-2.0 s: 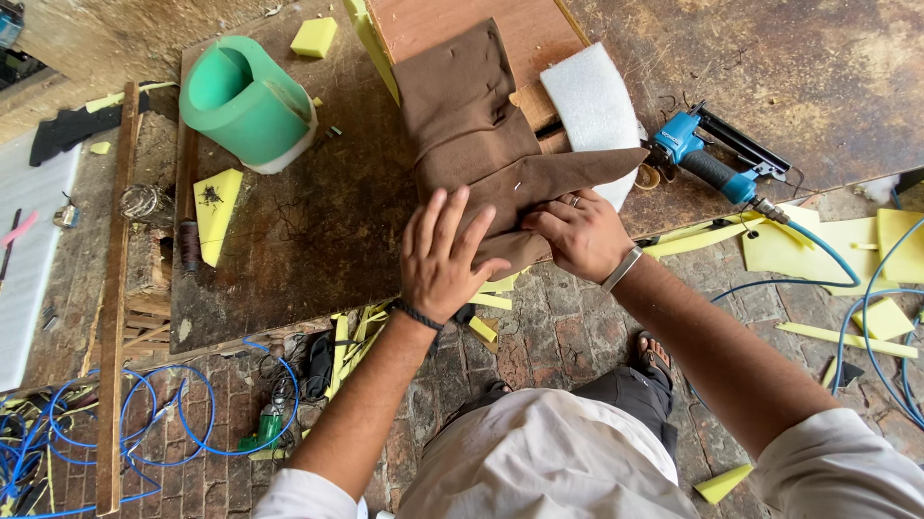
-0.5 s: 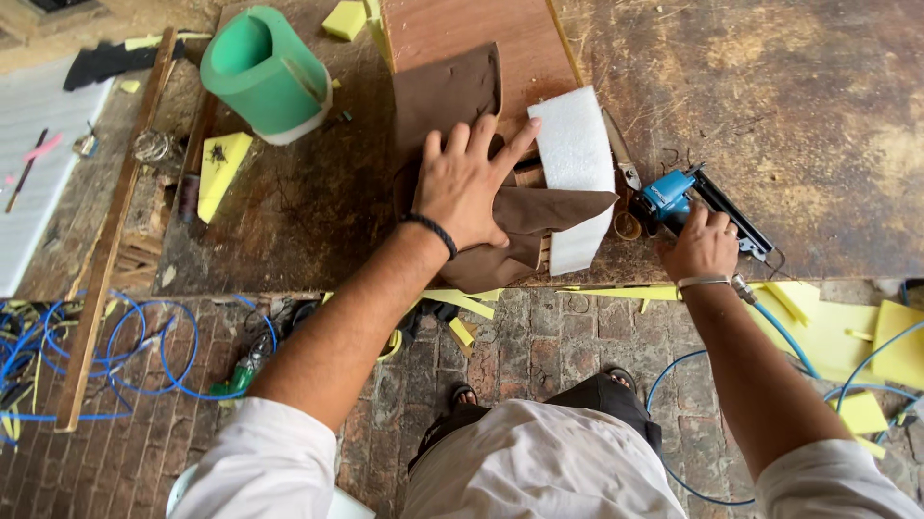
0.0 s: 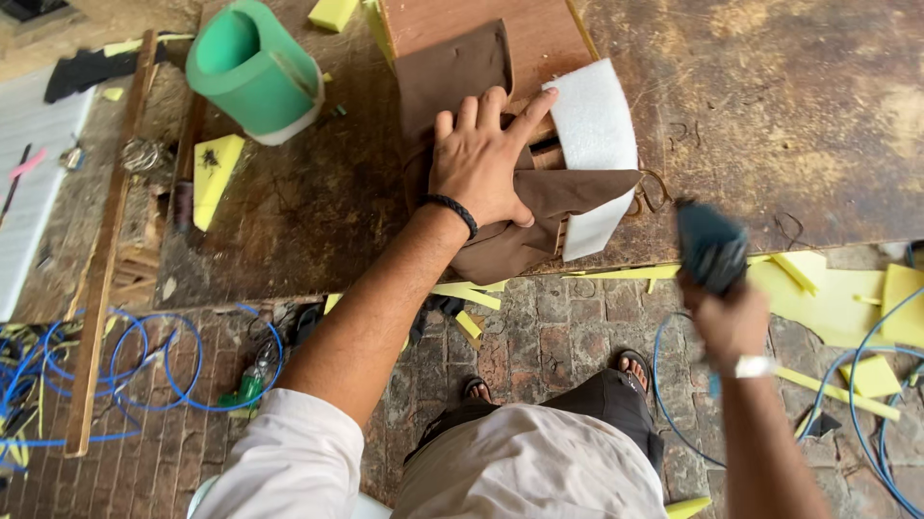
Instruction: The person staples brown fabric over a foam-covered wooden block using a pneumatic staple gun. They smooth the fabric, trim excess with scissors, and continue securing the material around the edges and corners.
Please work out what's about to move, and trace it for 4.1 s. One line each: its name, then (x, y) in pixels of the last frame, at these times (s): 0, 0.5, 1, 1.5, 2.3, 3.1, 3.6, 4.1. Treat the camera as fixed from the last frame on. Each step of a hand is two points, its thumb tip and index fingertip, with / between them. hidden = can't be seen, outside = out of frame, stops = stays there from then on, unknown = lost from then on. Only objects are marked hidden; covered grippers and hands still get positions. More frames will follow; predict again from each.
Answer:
blue pneumatic staple gun: (712, 252) (555, 294) (551, 298) (554, 304) (591, 328) (621, 280) (561, 296) (548, 300)
left hand: (524, 225)/(552, 89) (528, 229)/(560, 94) (526, 227)/(555, 98) (545, 236)/(583, 126) (558, 207)/(572, 140) (534, 286)/(526, 226) (509, 204)/(505, 144) (504, 202)/(500, 145)
right hand: (683, 282)/(694, 281) (526, 316)/(537, 300) (523, 322)/(533, 307) (526, 326)/(533, 316) (555, 349)/(563, 313) (593, 316)/(577, 276) (537, 320)/(545, 301) (531, 323)/(542, 327)

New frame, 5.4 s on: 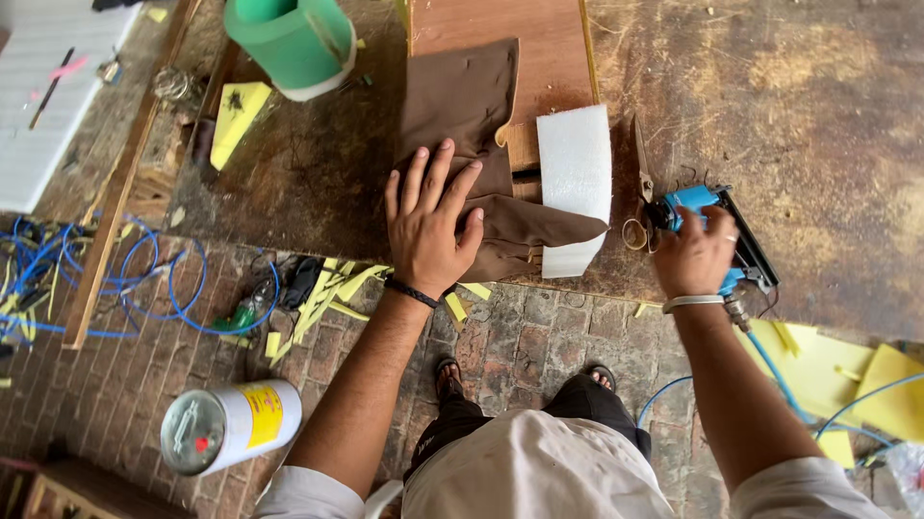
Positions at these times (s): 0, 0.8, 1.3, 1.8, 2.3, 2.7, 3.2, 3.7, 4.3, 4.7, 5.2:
blue pneumatic staple gun: (710, 231) (724, 267) stops
large brass-handled scissors: (642, 187) (608, 298) (531, 360) (523, 298) (519, 314) (511, 337) (502, 348) (512, 345) (487, 386) (568, 362) (665, 258)
small brown fabric offcut: hidden hidden hidden hidden hidden hidden hidden (531, 371) (522, 399) (518, 1) outside
left hand: (475, 211)/(475, 162) (518, 250)/(563, 227) (536, 273)/(536, 271) (549, 281)/(556, 280) (566, 282)/(574, 281) (562, 300)/(553, 295) (567, 308)/(555, 310) (578, 315)/(571, 318) (575, 366)/(578, 379) (544, 163)/(548, 70) (525, 161)/(485, 96)
right hand: (668, 228)/(680, 200) (583, 316)/(584, 329) (495, 378)/(520, 394) (509, 302)/(530, 315) (507, 315)/(518, 345) (508, 318)/(523, 343) (514, 323)/(528, 349) (516, 342)/(532, 367) (517, 372)/(536, 387) (537, 405)/(548, 420) (629, 326)/(631, 338)

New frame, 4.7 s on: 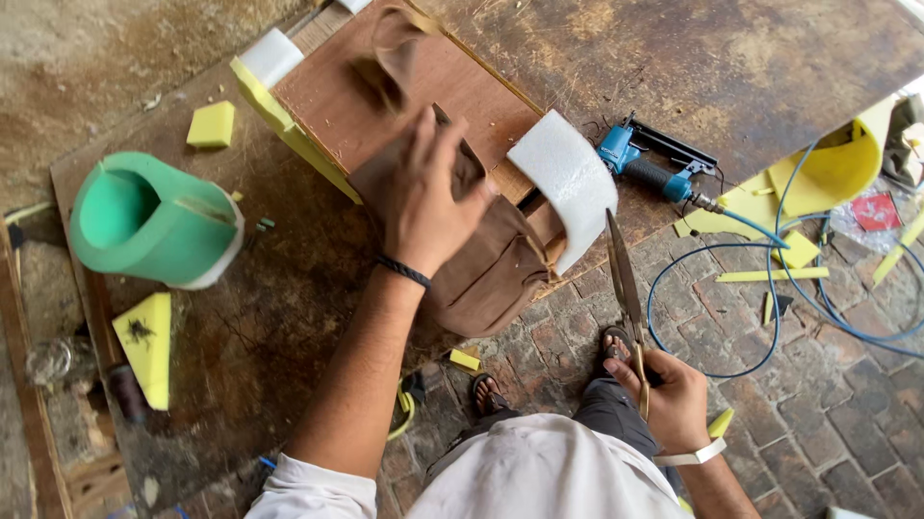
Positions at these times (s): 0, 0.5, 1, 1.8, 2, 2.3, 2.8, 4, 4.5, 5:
blue pneumatic staple gun: (653, 163) (653, 163) (653, 163) (633, 109) (612, 80) (544, 115) (558, 142) (624, 303) (559, 300) (573, 311)
large brass-handled scissors: (630, 303) (613, 192) (593, 86) (633, 80) stops
small brown fabric offcut: (393, 55) (356, 48) stops
left hand: (488, 169)/(445, 96) (467, 179)/(394, 151) (479, 219)/(440, 184) (461, 208)/(440, 185) (466, 211)/(453, 186) (478, 205)/(461, 176) (490, 228)/(455, 182) (519, 285)/(509, 225) (505, 261)/(485, 208) (510, 277)/(472, 212)
right hand: (610, 365)/(626, 370) (622, 252)/(628, 261) (579, 112)/(614, 130) (629, 141)/(638, 131) (620, 129)/(616, 112) (565, 160)/(589, 144) (585, 183)/(603, 163) (601, 343)/(606, 324) (542, 336)/(546, 322) (567, 342)/(577, 342)

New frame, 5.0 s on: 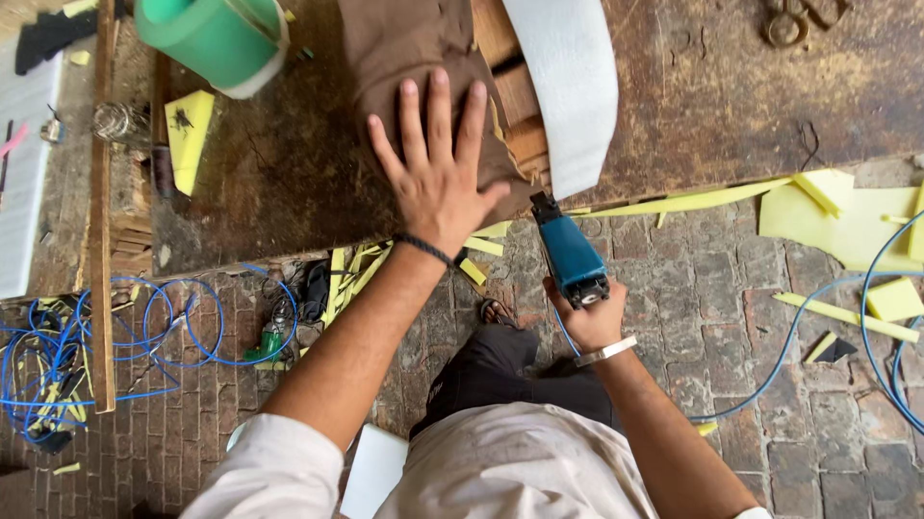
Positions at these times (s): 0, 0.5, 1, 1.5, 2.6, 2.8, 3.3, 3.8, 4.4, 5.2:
blue pneumatic staple gun: (569, 252) (543, 223) (541, 216) (587, 250) (554, 229) (560, 235) (598, 251) (706, 152) (687, 51) outside
padded wooden block with brown upholstery: (476, 43) (476, 43) (476, 43) (476, 43) (476, 43) (476, 43) (476, 43) (476, 43) outside (409, 8)
left hand: (509, 188)/(477, 86) (501, 162)/(471, 79) (500, 161)/(475, 84) (491, 171)/(474, 98) (455, 105)/(428, 39) (455, 105)/(427, 44) (465, 108)/(441, 46) (464, 106)/(454, 52) (380, 113)/(350, 94) (300, 154)/(273, 143)
right hand: (547, 282)/(560, 286) (527, 251)/(540, 252) (529, 250)/(540, 244) (564, 288)/(573, 270) (537, 254)/(554, 246) (539, 259)/(556, 259) (581, 283)/(597, 280) (699, 191)/(722, 160) (664, 91)/(662, 50) outside

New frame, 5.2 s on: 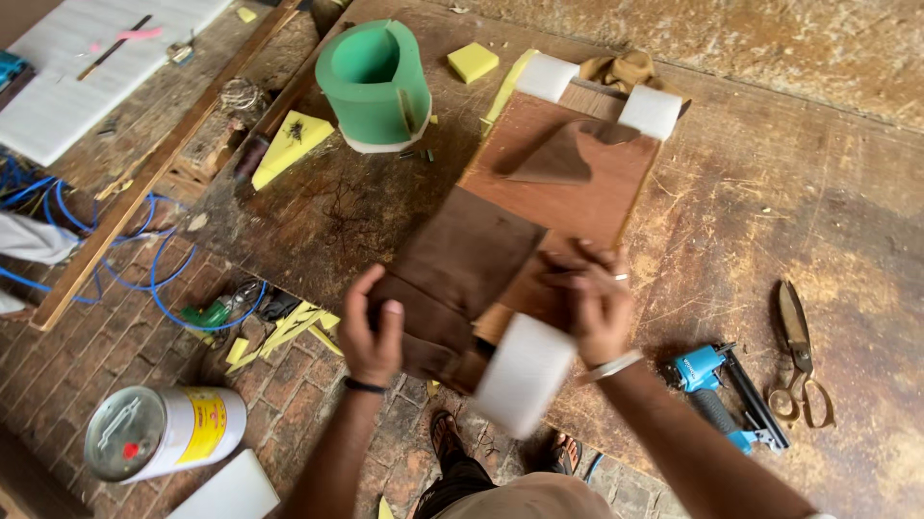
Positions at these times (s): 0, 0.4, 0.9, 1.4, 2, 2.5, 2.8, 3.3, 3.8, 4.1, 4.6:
padded wooden block with brown upholstery: (534, 231) (481, 224) (470, 215) (471, 225) (500, 245) (500, 246) (516, 264) (564, 276) (533, 261) stops
small brown fabric offcut: (560, 156) (560, 156) (466, 363) hidden hidden hidden hidden hidden hidden hidden hidden
left hand: (390, 300)/(373, 268) (462, 199)/(449, 158) (449, 390)/(454, 376) (371, 336)/(334, 327) (332, 278)/(310, 288) (439, 303)/(362, 309) (420, 263)/(354, 227) (509, 193)/(502, 135) (616, 198)/(589, 145) (614, 196)/(588, 146) (592, 203)/(574, 154)
right hand: (577, 272)/(550, 264) (463, 298)/(467, 272) (600, 176)/(598, 157) (580, 149)/(618, 108) (666, 355)/(664, 345) (575, 174)/(609, 147) (629, 276)/(668, 264) (617, 396)/(645, 423) (674, 318)/(658, 307) (653, 174)/(649, 170) (586, 172)/(587, 149)

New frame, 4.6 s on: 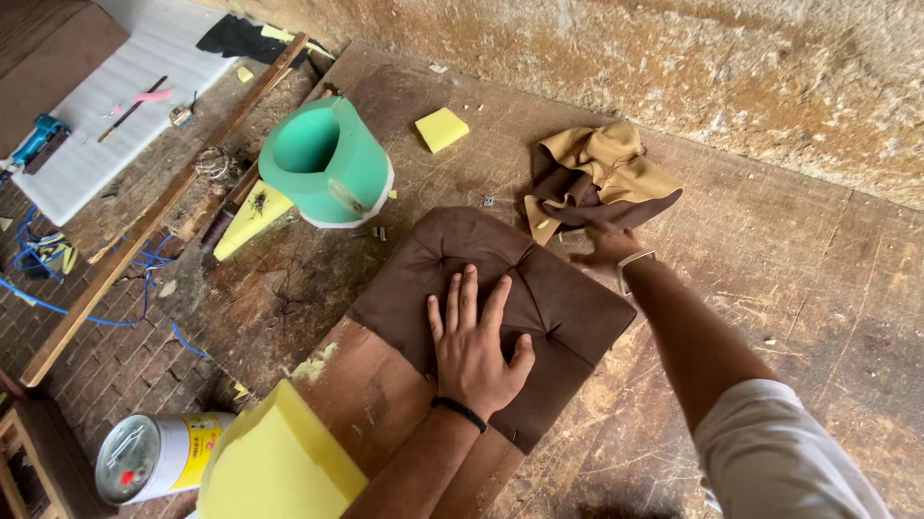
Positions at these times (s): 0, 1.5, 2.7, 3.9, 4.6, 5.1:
loose brown tufted fabric with tan backing: (599, 179) (429, 485) (377, 486) (417, 491) (406, 500) outside
left hand: (521, 336)/(502, 275) (253, 449)/(255, 454) (193, 447)/(223, 391) (253, 404)/(269, 364) (283, 382)/(287, 379) (410, 480)/(430, 425)
right hand: (565, 257)/(572, 227) outside outside outside outside outside

